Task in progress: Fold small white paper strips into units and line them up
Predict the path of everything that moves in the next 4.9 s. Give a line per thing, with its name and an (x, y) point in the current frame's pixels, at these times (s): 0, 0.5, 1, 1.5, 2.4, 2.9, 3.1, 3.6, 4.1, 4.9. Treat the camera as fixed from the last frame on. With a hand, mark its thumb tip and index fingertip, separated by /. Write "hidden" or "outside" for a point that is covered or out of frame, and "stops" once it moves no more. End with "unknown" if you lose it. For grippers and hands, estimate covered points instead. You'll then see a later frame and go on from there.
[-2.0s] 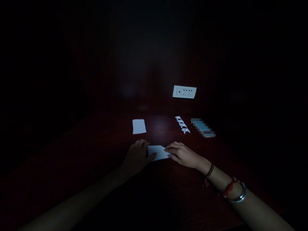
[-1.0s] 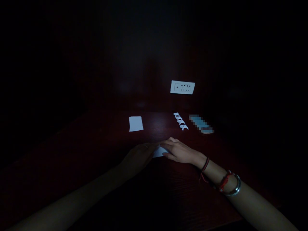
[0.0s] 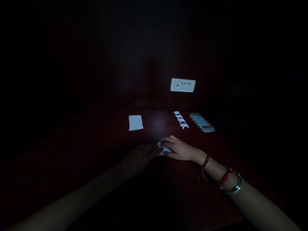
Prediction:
left hand: (152, 158)/(163, 149) (151, 158)/(161, 150) (151, 157)/(160, 150) (149, 152)/(157, 142) (152, 158)/(161, 149) stops

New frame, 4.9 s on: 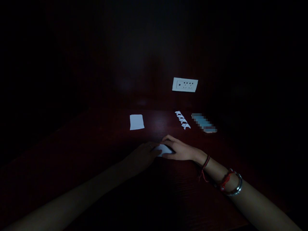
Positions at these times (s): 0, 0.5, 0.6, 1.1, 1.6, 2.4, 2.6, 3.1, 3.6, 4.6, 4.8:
small white folded paper: (164, 150) (163, 150) (163, 150) (161, 150) (161, 150) (166, 158) (165, 158) (164, 156) (163, 158) (166, 159) (164, 161)
left hand: (155, 156)/(163, 151) (155, 155)/(162, 152) (154, 156)/(161, 153) (150, 158)/(151, 158) (150, 157)/(156, 155) (148, 157)/(155, 156) (147, 159)/(153, 156) (139, 159)/(153, 155) (138, 158)/(152, 157) (155, 150)/(152, 151) (156, 147)/(156, 148)
right hand: (165, 158)/(158, 147) (165, 158)/(159, 148) (165, 157)/(159, 147) (164, 158)/(158, 146) (166, 155)/(158, 144) (165, 152)/(163, 150) (165, 152)/(163, 150) (165, 152)/(163, 150) (166, 152)/(158, 151) (167, 149)/(167, 150) (168, 147)/(166, 149)

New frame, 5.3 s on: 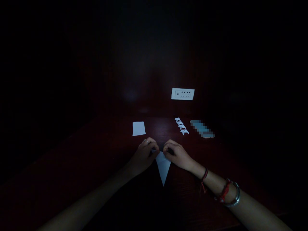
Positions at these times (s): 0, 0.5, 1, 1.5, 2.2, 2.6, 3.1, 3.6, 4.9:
small white folded paper: (163, 165) (163, 160) (163, 165) (168, 156) (164, 155) (168, 162) (167, 160) stops
left hand: (158, 150)/(158, 153) (154, 148)/(154, 151) (160, 153)/(162, 154) (150, 150)/(152, 152) (160, 167)/(166, 159) (156, 168)/(167, 163) (158, 164)/(167, 160) (154, 168)/(166, 161) (155, 167)/(165, 160)
right hand: (166, 153)/(165, 155) (173, 146)/(172, 147) (164, 155)/(164, 157) (171, 146)/(170, 149) (169, 154)/(169, 151) (172, 153)/(171, 145) (172, 151)/(170, 143) (170, 157)/(167, 148) (171, 157)/(168, 154)

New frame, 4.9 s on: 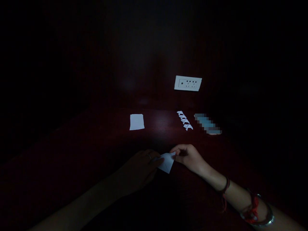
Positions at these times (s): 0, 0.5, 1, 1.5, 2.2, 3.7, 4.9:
right hand: (173, 158)/(170, 154) (174, 166)/(165, 168) (174, 168)/(167, 171) (176, 171)/(166, 172) (180, 172)/(167, 176) (182, 160)/(176, 162) (175, 180)/(168, 172)

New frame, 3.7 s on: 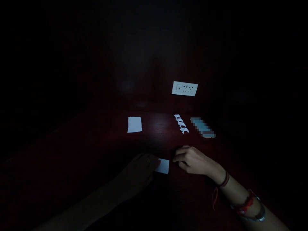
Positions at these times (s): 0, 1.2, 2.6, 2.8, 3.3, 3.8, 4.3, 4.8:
small white folded paper: (163, 166) (162, 164) (164, 158) stops
right hand: (179, 162)/(173, 165) (172, 181)/(166, 174) (168, 153)/(171, 155) (168, 153)/(170, 155) (169, 153)/(171, 154) (168, 153)/(170, 154) (169, 159)/(166, 161) (172, 170)/(164, 170)

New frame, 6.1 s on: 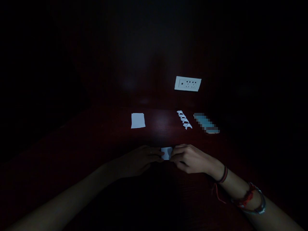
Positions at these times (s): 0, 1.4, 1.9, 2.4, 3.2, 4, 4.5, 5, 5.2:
small white folded paper: (167, 153) (163, 157) (164, 152) (163, 156) (164, 148) (163, 154) (163, 158) stops
left hand: (152, 162)/(167, 162) (157, 163)/(161, 163) (156, 153)/(160, 151) (158, 158)/(161, 156) (157, 152)/(161, 148) (155, 152)/(159, 154) (156, 156)/(160, 155) (158, 159)/(163, 154) (157, 157)/(158, 150)
right hand: (177, 163)/(171, 166) (167, 169)/(166, 163) (171, 154)/(168, 153) (170, 157)/(168, 158) (173, 149)/(169, 149) (171, 158)/(170, 159) (175, 151)/(172, 148) (171, 162)/(166, 159) (170, 164)/(166, 162)

